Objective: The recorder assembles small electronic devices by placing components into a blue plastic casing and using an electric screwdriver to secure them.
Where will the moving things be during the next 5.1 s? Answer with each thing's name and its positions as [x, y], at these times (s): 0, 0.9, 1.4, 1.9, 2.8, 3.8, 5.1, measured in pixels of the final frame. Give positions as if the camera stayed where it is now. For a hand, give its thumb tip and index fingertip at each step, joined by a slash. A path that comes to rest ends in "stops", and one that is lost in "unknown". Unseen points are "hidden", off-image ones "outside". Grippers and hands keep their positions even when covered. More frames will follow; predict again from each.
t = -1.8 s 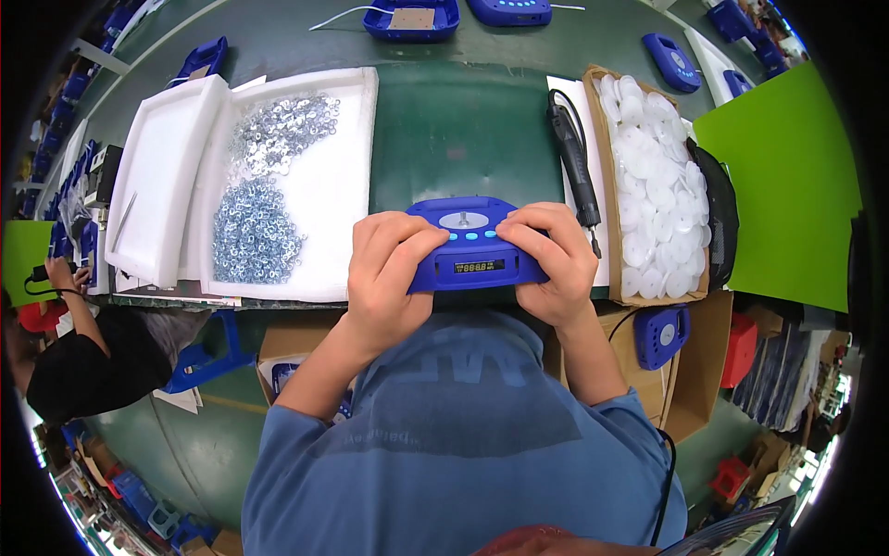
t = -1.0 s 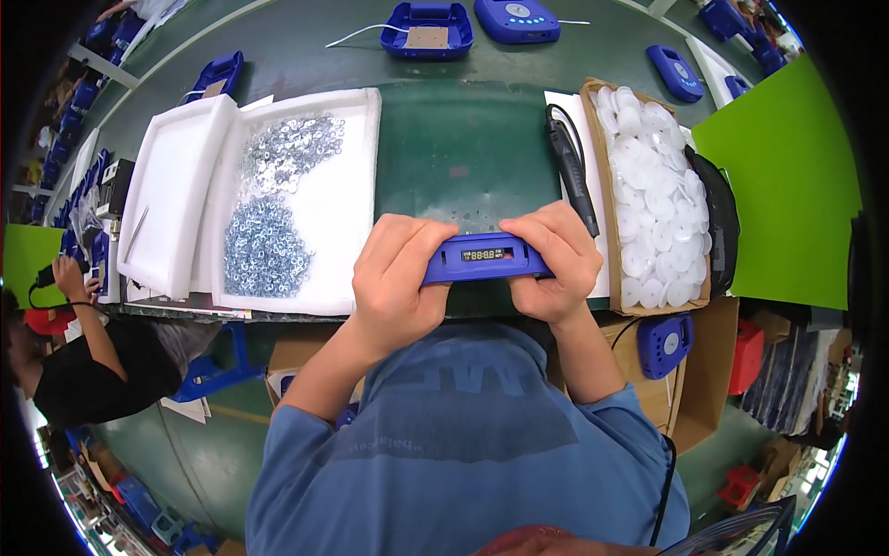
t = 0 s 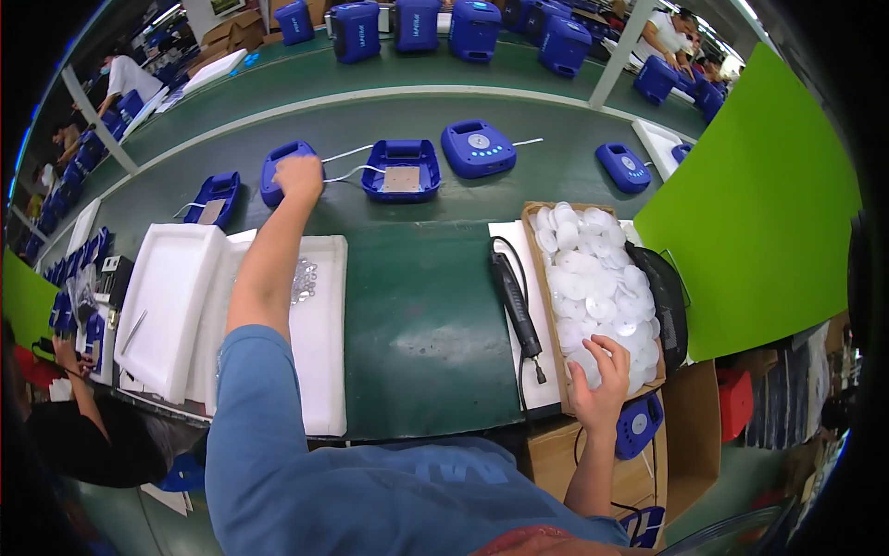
blue plastic device casing: [288, 172] [368, 200] stops
blue plastic device casing: [401, 170] [421, 273] [422, 376] [421, 378] [431, 378] [432, 373] [429, 371]
white plastic disc: hidden [560, 228] [457, 354] [416, 382] [423, 382] stops
small metal washer: hidden hidden hidden hidden hidden [317, 293] [422, 379]
left hand: [315, 162]/[312, 163] [368, 248]/[368, 242] [381, 377]/[365, 371] [395, 409]/[382, 391] [428, 421]/[417, 392] [435, 413]/[421, 388] [426, 408]/[417, 388]
right hand: [572, 365]/[583, 343] [562, 236]/[570, 219] [472, 362]/[466, 355] [435, 403]/[421, 393] [358, 312]/[353, 304] [323, 293]/[318, 290] [441, 386]/[424, 379]

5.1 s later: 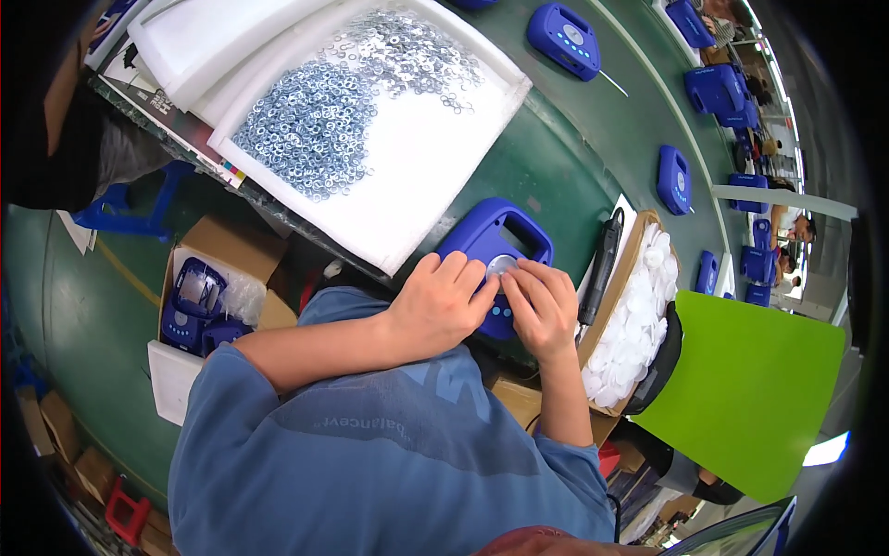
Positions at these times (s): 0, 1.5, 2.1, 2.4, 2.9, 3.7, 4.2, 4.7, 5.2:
blue plastic device casing: [493, 264] [492, 266] [494, 267] [494, 266] [495, 266] [495, 267] [490, 265] [521, 267] [527, 256]
black electric screwdriver: [601, 268] [601, 268] [660, 317] [632, 323] [610, 311] [608, 311] [634, 270] [601, 243] [602, 266]
white plastic disc: [501, 271] [498, 273] [498, 274] [500, 275] [502, 275] [501, 275] [492, 271] [527, 251] [534, 243]
small metal washer: [501, 272] [498, 273] [498, 274] [500, 275] hidden hidden [492, 271] [527, 251] [534, 243]
left hand: [477, 300]/[491, 277] [469, 301]/[486, 280] [468, 302]/[487, 281] [469, 305]/[490, 281] [478, 303]/[487, 282] [477, 304]/[492, 278] [439, 315]/[470, 296] [475, 277]/[502, 265] [474, 265]/[512, 258]
right hand: [510, 292]/[507, 275] [549, 286]/[554, 280] [689, 323]/[682, 281] [639, 361]/[656, 273] [575, 292]/[623, 266] [570, 269]/[615, 253] [636, 245]/[641, 254] [553, 256]/[590, 257] [536, 299]/[547, 283]

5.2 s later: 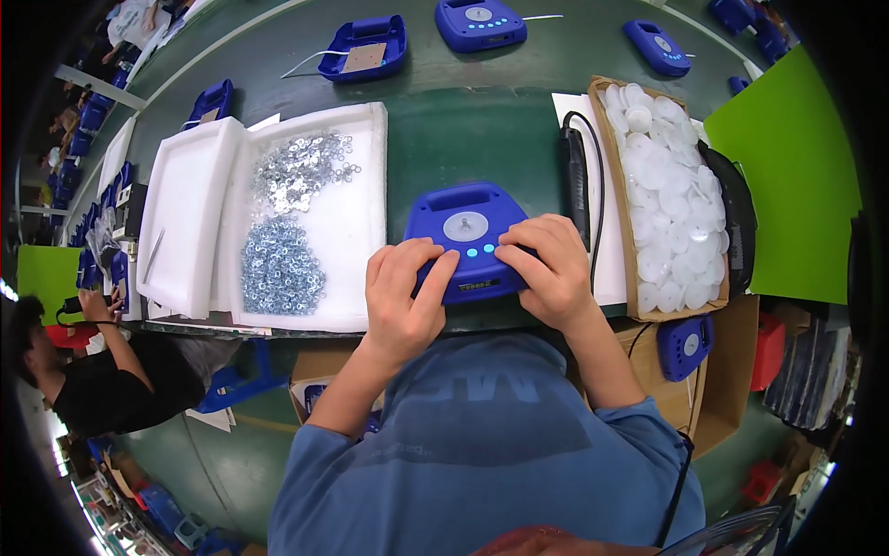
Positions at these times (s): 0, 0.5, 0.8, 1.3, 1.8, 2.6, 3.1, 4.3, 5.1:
blue plastic device casing: [468, 240] [467, 244] [480, 235] [479, 192] [507, 218] [507, 218] [510, 220] [648, 412] [673, 476]
white plastic disc: [465, 225] [467, 226] [485, 217] [508, 219] [538, 250] [540, 252] [544, 255] [660, 453] [664, 469]
small metal washer: [465, 225] [467, 226] [485, 217] [511, 220] [541, 252] [545, 255] [547, 257] [651, 445] hidden
left hand: [432, 281]/[450, 256] [416, 291]/[420, 227] [417, 291]/[392, 237] [472, 272]/[449, 208] [500, 286]/[488, 227] [502, 294]/[488, 231] [507, 298]/[491, 233] [645, 437]/[675, 410] [607, 276]/[621, 259]
right hand: [517, 266]/[504, 249] [519, 267]/[502, 249] [527, 273]/[520, 258] [555, 280]/[578, 229] [562, 295]/[583, 255] unknown

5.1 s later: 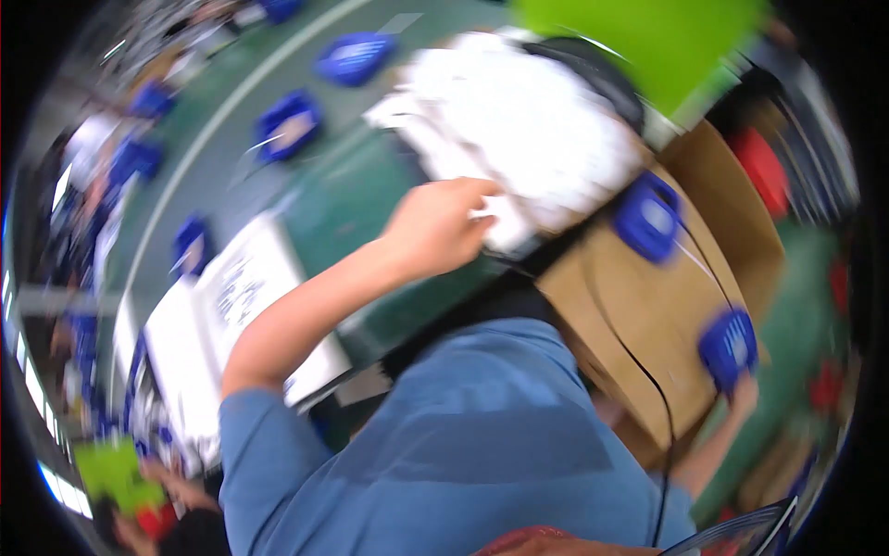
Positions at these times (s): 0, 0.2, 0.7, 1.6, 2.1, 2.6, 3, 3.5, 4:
blue plastic device casing: [728, 347] [726, 343] [709, 332] [709, 332] [709, 332] [709, 332] hidden hidden hidden
blue plastic device casing: [288, 125] [288, 125] [300, 120] [346, 223] [375, 273] [338, 281] [352, 279] [360, 274] [364, 278]
white plastic disc: hidden hidden hidden [515, 110] [693, 322] [396, 263] stops
left hand: [485, 218]/[489, 195] [351, 180]/[351, 172] [297, 77]/[280, 88] [273, 208]/[280, 191] [338, 243]/[342, 228] [343, 287]/[324, 268] [409, 333]/[388, 308] [426, 316]/[385, 288] [431, 307]/[387, 282]
right hand: [738, 372]/[740, 376] [741, 343]/[736, 355] [739, 396]/[730, 410] [518, 116]/[505, 97] [688, 312]/[680, 304] [399, 250]/[384, 244] [382, 256]/[368, 252] [419, 245]/[387, 256] [309, 261]/[298, 264]

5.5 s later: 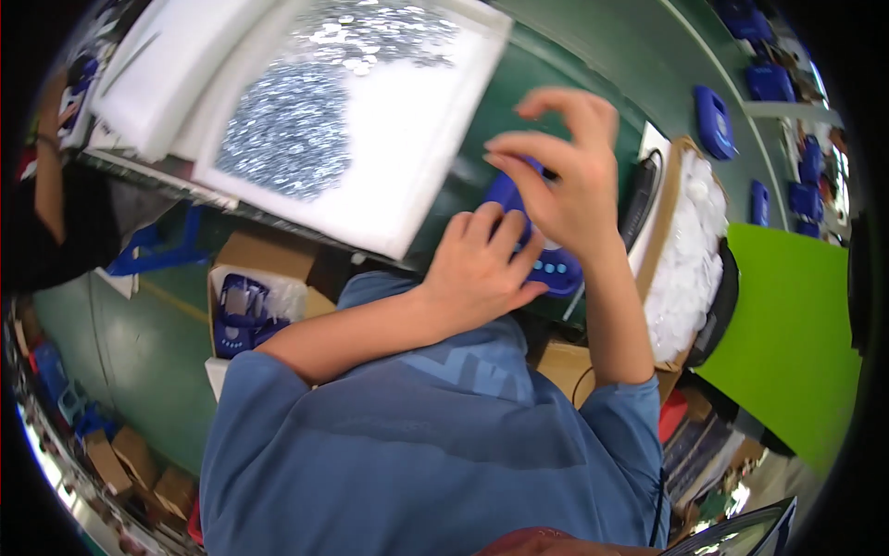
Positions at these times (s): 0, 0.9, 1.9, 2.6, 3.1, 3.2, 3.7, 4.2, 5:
blue plastic device casing: [535, 229] [538, 221] [544, 222] [541, 221] [541, 221] [541, 220] [543, 222] [542, 254] [540, 247]
black electric screwdriver: [639, 199] [639, 199] [679, 250] [668, 250] [662, 250] [663, 252] [723, 271] [629, 181] [620, 209]
small metal washer: [486, 152] [546, 227] [540, 225] hidden hidden hidden [545, 226] [533, 234] [531, 224]
left hand: [528, 287]/[537, 236] [527, 288]/[538, 237] [512, 281]/[529, 236] [523, 289]/[535, 240] [525, 293]/[538, 241] [525, 293]/[538, 241] [507, 295]/[528, 244] [480, 274]/[500, 263] [472, 263]/[505, 252]
right hand: [499, 163]/[498, 152] [557, 200]/[559, 192] [672, 234]/[669, 232] [641, 222]/[678, 186] [638, 205]/[662, 201] [634, 207]/[659, 200] [754, 246]/[744, 226] [603, 186]/[624, 193] [552, 287]/[558, 267]

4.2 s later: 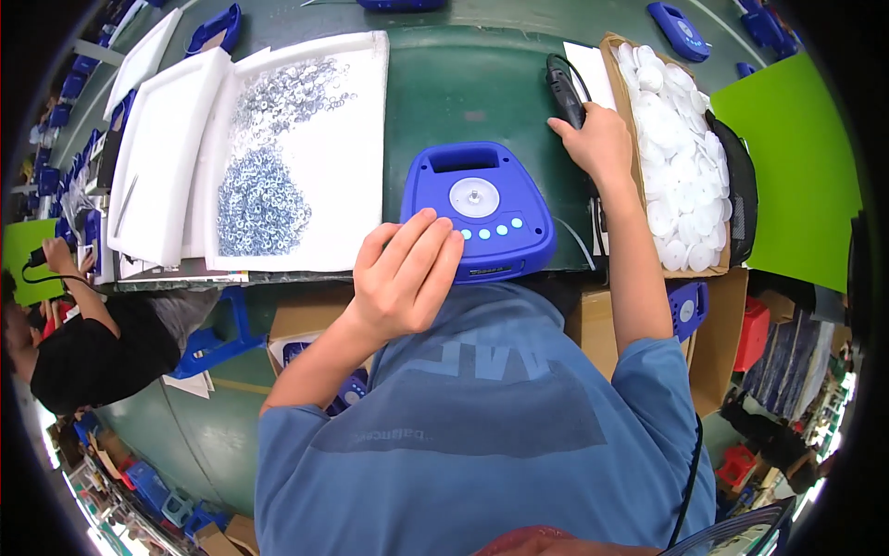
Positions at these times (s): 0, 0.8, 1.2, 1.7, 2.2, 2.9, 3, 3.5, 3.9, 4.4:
blue plastic device casing: [475, 210] [466, 204] [509, 219] [654, 235] outside outside stops
blue plastic device casing: [400, 3] [400, 3] [400, 3] [400, 3] [400, 3] outside [561, 27] [472, 207] [484, 205] [482, 206]
black electric screwdriver: [569, 104] [569, 134] stops
white plastic disc: [474, 197] [464, 186] [518, 65] outside outside outside outside outside hidden hidden
white plastic disc: hidden hidden hidden hidden hidden hidden hidden [651, 140] [536, 178] [491, 212]
left hand: [444, 254]/[453, 236] [428, 247]/[445, 224] [461, 230]/[470, 186] [575, 233]/[620, 171] outside outside outside [429, 179]/[412, 161] [440, 203]/[414, 171] [487, 255]/[482, 221]
right hand: [554, 123]/[581, 119] [521, 238]/[508, 215] [526, 228]/[526, 180] [634, 215]/[655, 185] [664, 210]/[698, 182] [662, 137]/[664, 120] [642, 130]/[643, 115] [656, 130]/[660, 126] [543, 155]/[534, 147] [495, 198]/[476, 193]

